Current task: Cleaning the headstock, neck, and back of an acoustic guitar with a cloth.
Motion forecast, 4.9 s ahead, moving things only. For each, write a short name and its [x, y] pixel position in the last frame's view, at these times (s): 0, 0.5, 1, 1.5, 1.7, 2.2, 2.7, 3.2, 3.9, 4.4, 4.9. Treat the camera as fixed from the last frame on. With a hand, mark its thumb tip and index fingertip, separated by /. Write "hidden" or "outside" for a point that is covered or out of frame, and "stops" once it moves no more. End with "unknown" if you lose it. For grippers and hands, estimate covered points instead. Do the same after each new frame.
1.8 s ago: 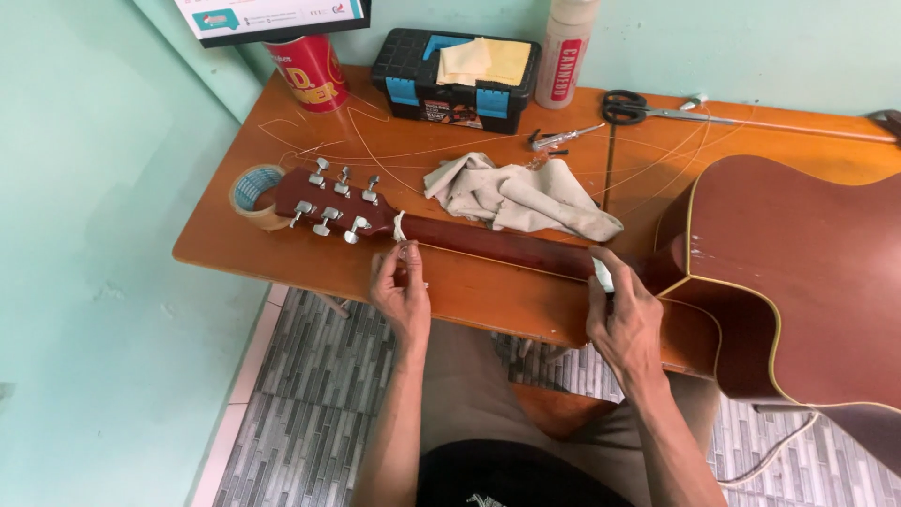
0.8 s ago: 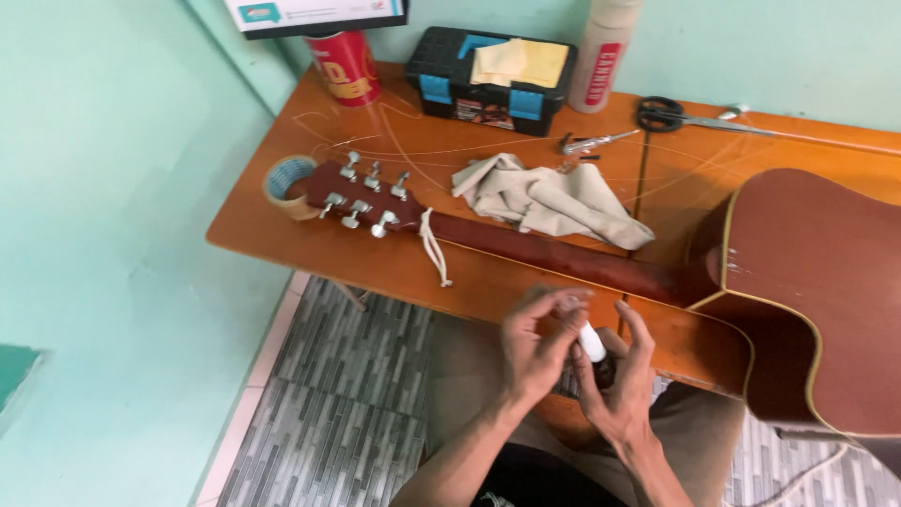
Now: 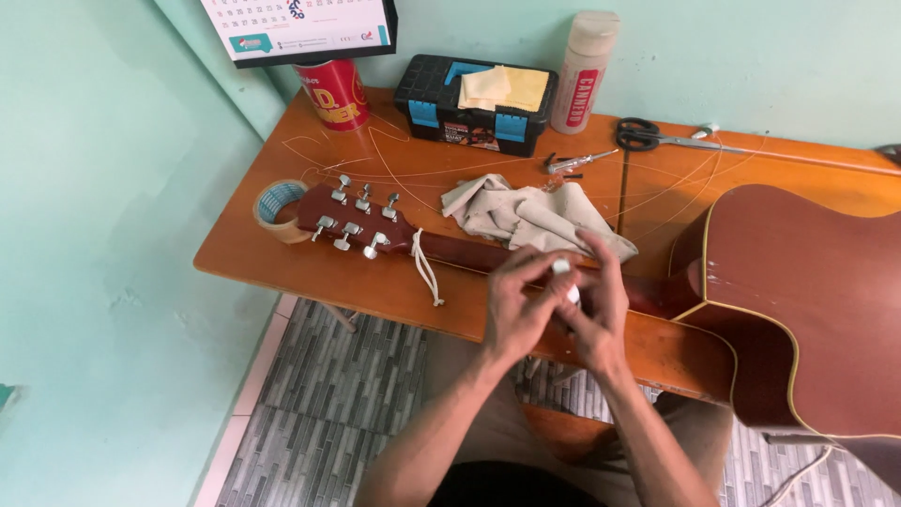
small spray bottle with white top: [567, 289] [618, 152] [625, 162] [607, 179] stops
off-white cleaning cloth: [532, 215] [532, 215] [532, 215] [518, 217] [527, 208] [494, 214] [413, 206] [370, 202] [395, 209] [347, 209] [414, 220]
left hand: [572, 279]/[573, 261] [439, 257]/[445, 249] [437, 262]/[443, 258] [435, 262]/[441, 260] [434, 262]/[441, 259] [330, 268]/[326, 253] [298, 226]/[292, 210] [310, 229]/[292, 212] [307, 231]/[286, 210] [311, 235]/[283, 214] [310, 233]/[277, 215]
right hand: [561, 289]/[586, 226] [603, 175]/[607, 156] [607, 185]/[635, 155] [510, 210]/[517, 187] [541, 181]/[555, 181] [513, 158]/[517, 173] [391, 236]/[403, 239] [339, 221]/[342, 215] [388, 247]/[397, 236] [328, 231]/[344, 230] [434, 192]/[432, 200]

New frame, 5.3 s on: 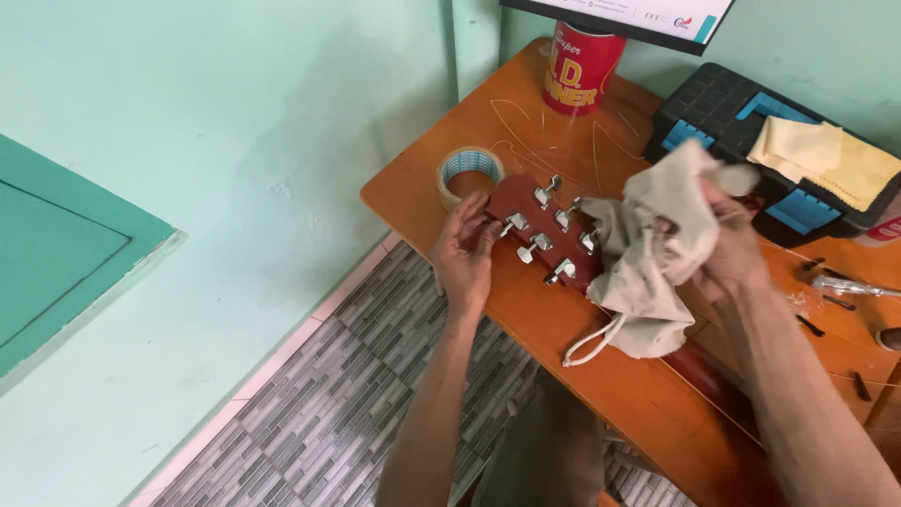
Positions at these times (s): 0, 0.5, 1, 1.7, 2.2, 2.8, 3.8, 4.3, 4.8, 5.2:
off-white cleaning cloth: [655, 246] [593, 259] [599, 262] [576, 246] [577, 251] [575, 255] [578, 237] [566, 229] [629, 291] [624, 258]
right hand: [684, 191]/[665, 175] [547, 227]/[549, 199] [555, 178]/[558, 161] [524, 182]/[525, 167] [513, 183]/[515, 172] [516, 186]/[515, 170] [584, 140]/[558, 154] [541, 245]/[530, 223] [643, 303]/[633, 308] [604, 168]/[596, 138]

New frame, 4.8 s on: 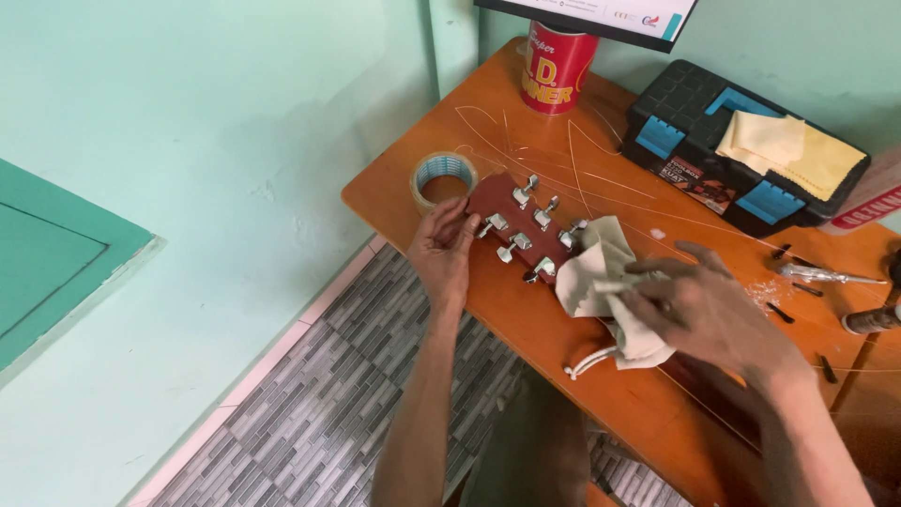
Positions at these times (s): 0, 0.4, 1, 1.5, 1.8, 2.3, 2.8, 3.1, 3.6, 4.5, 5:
off-white cleaning cloth: [608, 286] [601, 253] [591, 253] [614, 285] [583, 261] [574, 272] [580, 273] [582, 277] [585, 276] [615, 299] [632, 288]
right hand: [621, 297]/[612, 303] [579, 166]/[571, 136] [535, 267]/[526, 222] [571, 209]/[563, 189] [500, 207]/[472, 200] [522, 207]/[486, 200] [522, 223]/[490, 217] [529, 190]/[500, 189] [533, 221]/[501, 212] [590, 228]/[561, 203] [594, 275]/[560, 261]

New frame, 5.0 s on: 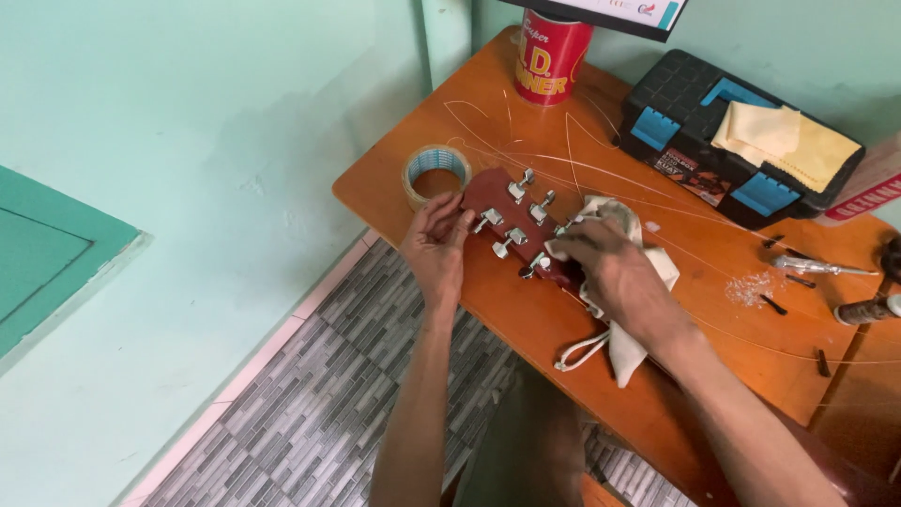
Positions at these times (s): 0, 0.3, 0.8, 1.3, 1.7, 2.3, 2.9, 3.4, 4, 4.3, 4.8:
off-white cleaning cloth: [626, 282] [632, 272] [628, 273] [628, 273] [629, 272] [627, 273] [628, 270] [626, 271] [608, 299] [610, 301] [607, 294]
right hand: [588, 269]/[554, 255] [551, 245]/[531, 243] [538, 262]/[524, 261] [535, 269]/[522, 268] [548, 265]/[528, 264] [546, 271]/[521, 267] [547, 271]/[521, 267] [554, 260]/[536, 255] [541, 221]/[517, 226] [544, 210]/[524, 217] [543, 225]/[521, 224]

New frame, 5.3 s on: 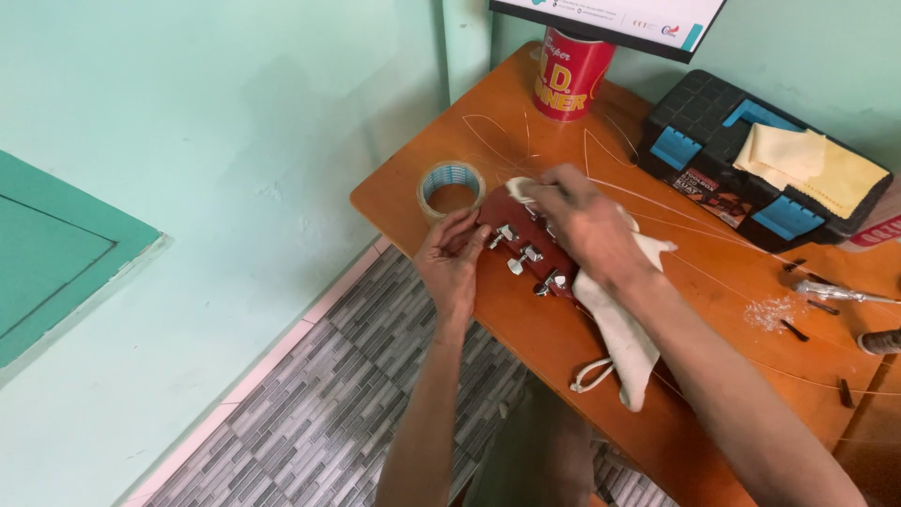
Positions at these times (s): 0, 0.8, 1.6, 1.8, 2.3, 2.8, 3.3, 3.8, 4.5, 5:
off-white cleaning cloth: [619, 310] [631, 322] [648, 296] [647, 296] [647, 305] [632, 326] [634, 306] [646, 298] [641, 292] [628, 317]
right hand: [536, 211]/[530, 200] [585, 250]/[571, 239] [570, 245]/[564, 232] [571, 272]/[563, 259] [581, 249]/[573, 237] [586, 273]/[576, 267] [573, 300]/[567, 301] [569, 272]/[560, 272] [565, 227]/[552, 217] [565, 284]/[559, 294]

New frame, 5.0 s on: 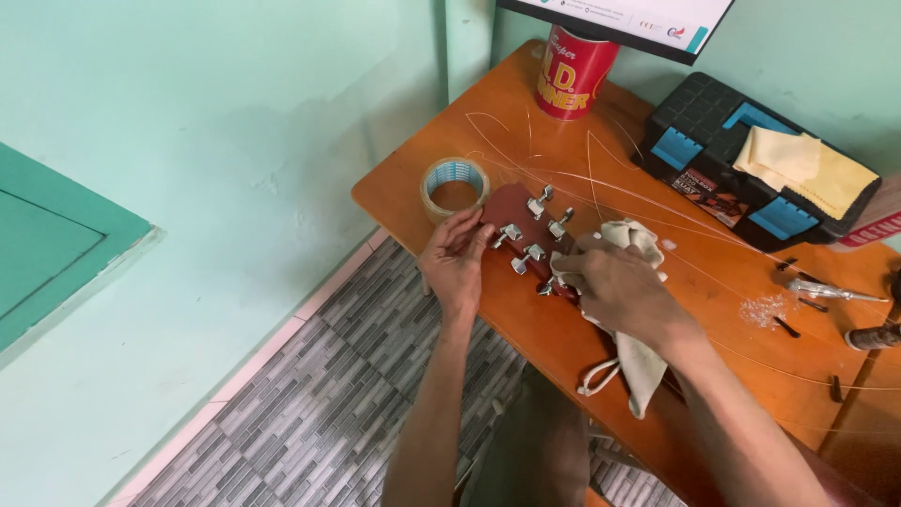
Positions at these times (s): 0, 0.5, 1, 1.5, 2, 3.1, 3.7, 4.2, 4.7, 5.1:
off-white cleaning cloth: [633, 313] [622, 271] [620, 317] [618, 316] [622, 321] [639, 329] stops
right hand: [572, 280]/[565, 290] [534, 219]/[524, 210] [558, 238]/[548, 238] [562, 246]/[549, 248] [570, 235]/[558, 218] [574, 280]/[542, 278] [578, 280]/[547, 279] [588, 279]/[561, 275] [637, 320]/[617, 304] [587, 278]/[565, 275]

